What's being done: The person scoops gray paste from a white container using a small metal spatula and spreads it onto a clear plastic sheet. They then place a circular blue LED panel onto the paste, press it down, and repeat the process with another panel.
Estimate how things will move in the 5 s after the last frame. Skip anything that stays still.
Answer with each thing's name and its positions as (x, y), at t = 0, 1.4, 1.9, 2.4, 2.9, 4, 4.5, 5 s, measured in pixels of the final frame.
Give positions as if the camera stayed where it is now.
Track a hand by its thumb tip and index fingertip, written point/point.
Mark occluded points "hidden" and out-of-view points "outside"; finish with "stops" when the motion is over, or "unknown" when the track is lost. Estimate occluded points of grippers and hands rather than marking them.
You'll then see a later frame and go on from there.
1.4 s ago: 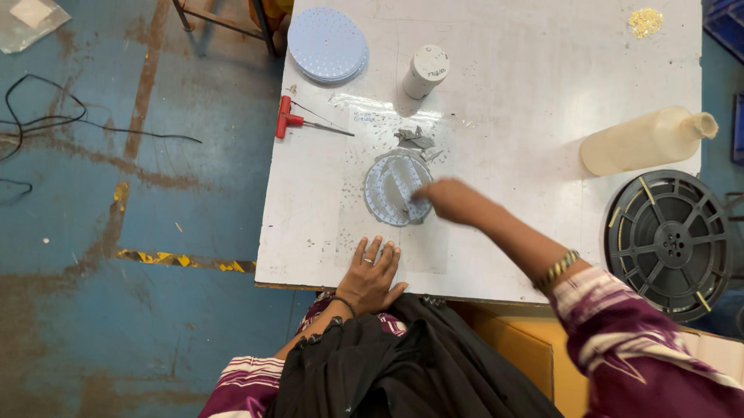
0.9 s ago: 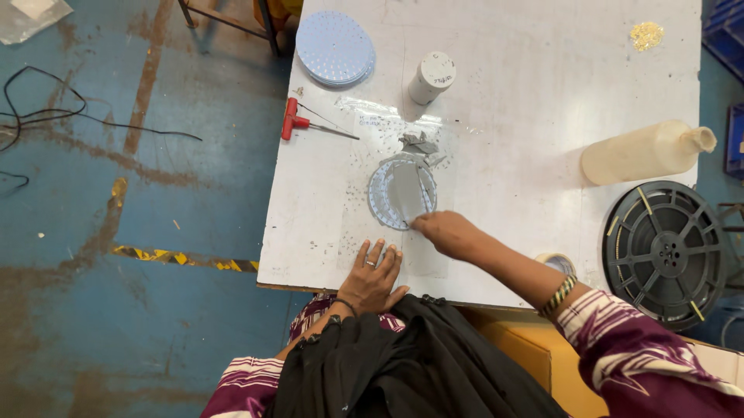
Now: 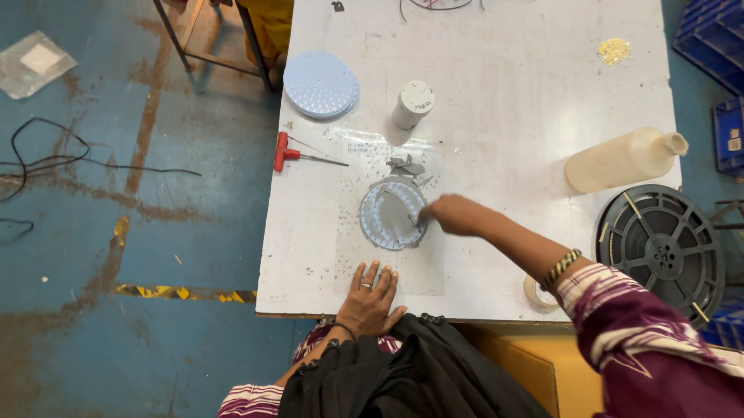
small metal spatula: (417, 221) (400, 226) (414, 212) (409, 183) (385, 201) (408, 223) (423, 134) (414, 137)
left hand: (403, 307)/(393, 273) (403, 309)/(392, 274) (403, 308)/(392, 273) (403, 308)/(392, 273) (403, 309)/(393, 273) (404, 311)/(391, 273) (383, 296)/(392, 282) (390, 283)/(393, 269)
right hand: (444, 208)/(420, 210) (423, 219)/(398, 227) (435, 201)/(411, 208) (427, 194)/(410, 184) (403, 193)/(378, 195) (439, 223)/(418, 230) (432, 137)/(441, 78) (435, 144)/(467, 101)

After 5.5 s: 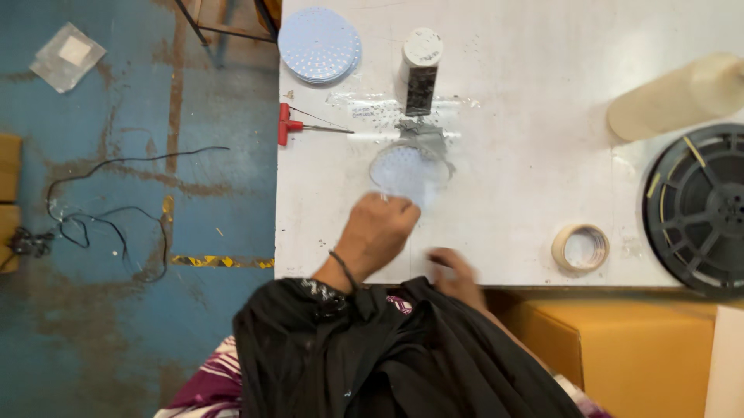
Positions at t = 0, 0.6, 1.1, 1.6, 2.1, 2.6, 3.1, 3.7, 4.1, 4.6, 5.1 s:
clear plastic stencil sheet: (409, 163) (419, 142) (414, 169) (410, 161) (400, 162) (391, 170) (390, 165) (385, 174) (381, 172) (425, 148) (429, 164)
round blue LED panel: (408, 174) (475, 172) (496, 142) (490, 38) outside stops
round blue LED panel: (319, 44) (319, 44) (319, 44) (319, 44) (319, 44) (319, 44) (307, 32) (297, 33) (314, 31) (326, 44) (333, 38)
left hand: (400, 222)/(402, 222) (397, 174)/(405, 173) (396, 241)/(401, 238) (393, 243)/(398, 245) (387, 248)/(391, 248) (390, 252)/(390, 253) (388, 248)/(389, 248) (394, 246)/(392, 249) (394, 247)/(393, 249) (395, 249)/(397, 247) (405, 245)/(413, 241)
right hand: (438, 270)/(433, 256) (415, 219)/(433, 184) (486, 193)/(493, 177) (545, 78)/(564, 81) (520, 2)/outside (312, 92)/(313, 47) (323, 78)/(306, 61) (310, 68)/(309, 66) (338, 43)/(374, 32) (329, 66)/(369, 65) (357, 72)/(356, 74)

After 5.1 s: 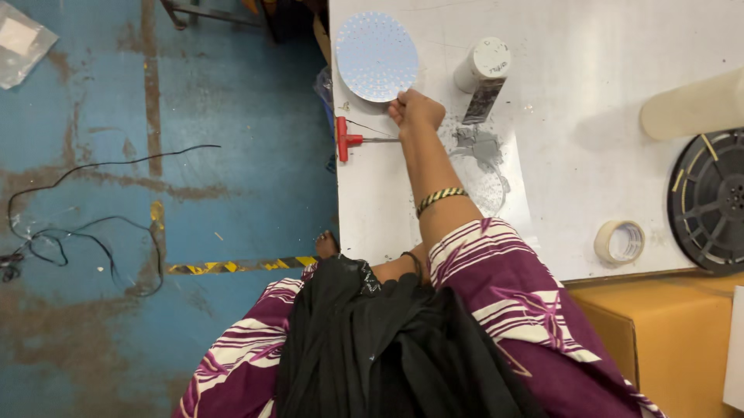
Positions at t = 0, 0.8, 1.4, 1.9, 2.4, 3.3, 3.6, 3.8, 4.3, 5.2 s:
clear plastic stencil sheet: (486, 186) (472, 187) (533, 192) (548, 203) (524, 201) (477, 200) stops
round blue LED panel: (377, 56) (517, 38) (560, 215) (571, 239) (470, 222) (474, 213) (475, 205) stops
round blue LED panel: hidden (513, 45) (554, 217) (562, 217) stops
left hand: (462, 266)/(467, 259) (456, 258)/(461, 256) (503, 247)/(505, 241) (518, 239)/(519, 233) (501, 249)/(510, 244) (456, 287)/(467, 268) stops
right hand: (402, 91)/(401, 92) (581, 50)/(570, 41) (591, 202)/(589, 203) (594, 209)/(586, 209) (501, 212)/(501, 199) (479, 245)/(504, 217) (479, 237)/(513, 204) (486, 236)/(505, 203) (491, 237)/(507, 200) (490, 233)/(503, 207)

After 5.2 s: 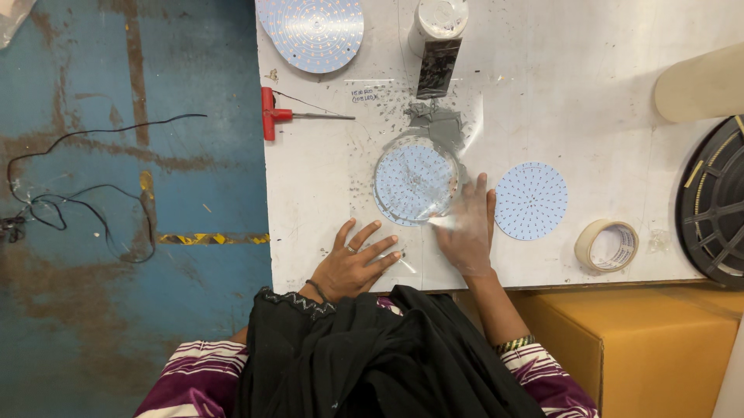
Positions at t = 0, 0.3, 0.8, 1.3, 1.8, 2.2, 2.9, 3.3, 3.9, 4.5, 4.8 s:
right hand: (434, 216)/(451, 186) (433, 211)/(456, 177) (431, 213)/(459, 178) (438, 209)/(458, 177) (449, 217)/(460, 180) (445, 213)/(460, 182) (448, 210)/(457, 184) (442, 205)/(468, 177) stops

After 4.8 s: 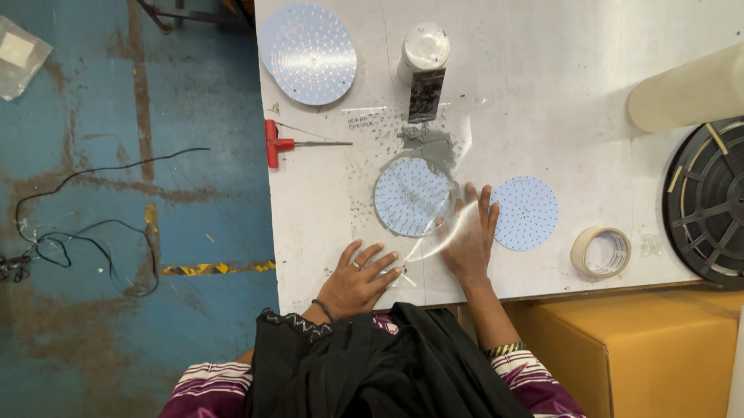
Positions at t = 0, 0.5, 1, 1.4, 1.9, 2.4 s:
left hand: (388, 285)/(399, 270) (387, 284)/(399, 269) (387, 284)/(399, 269) (387, 285)/(399, 270) (383, 291)/(400, 269) (344, 3)/outside
right hand: (438, 219)/(460, 194) (439, 219)/(457, 198) (438, 218)/(457, 199) (439, 220)/(457, 201) (446, 224)/(460, 198) (451, 235)/(461, 223)

